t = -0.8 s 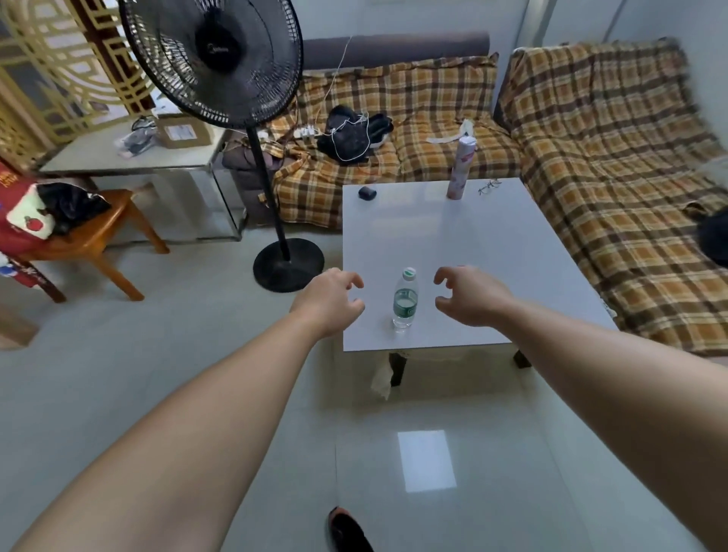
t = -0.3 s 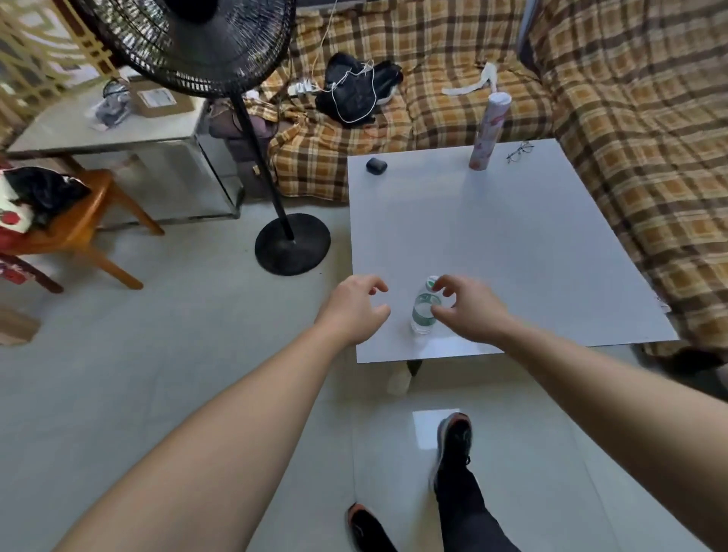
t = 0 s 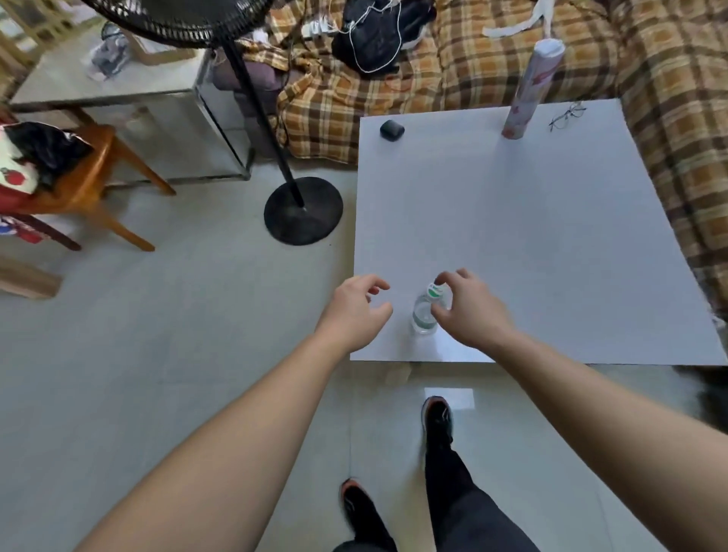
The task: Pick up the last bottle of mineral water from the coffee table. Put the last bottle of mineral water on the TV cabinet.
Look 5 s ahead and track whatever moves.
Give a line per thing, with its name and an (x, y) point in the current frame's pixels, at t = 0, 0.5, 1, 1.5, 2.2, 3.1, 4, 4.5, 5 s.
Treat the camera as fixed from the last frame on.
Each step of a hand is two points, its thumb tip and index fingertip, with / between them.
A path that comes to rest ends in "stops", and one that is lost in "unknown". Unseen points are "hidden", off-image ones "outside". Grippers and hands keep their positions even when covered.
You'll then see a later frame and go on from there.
clear water bottle with green label: (427, 311) (424, 312) (370, 322) (196, 522) outside hidden hidden hidden hidden
left hand: (385, 302)/(387, 288) (391, 294)/(390, 283) (302, 368)/(299, 353) outside unknown
right hand: (437, 298)/(437, 279) (431, 302)/(426, 288) (368, 324)/(358, 307) outside unknown

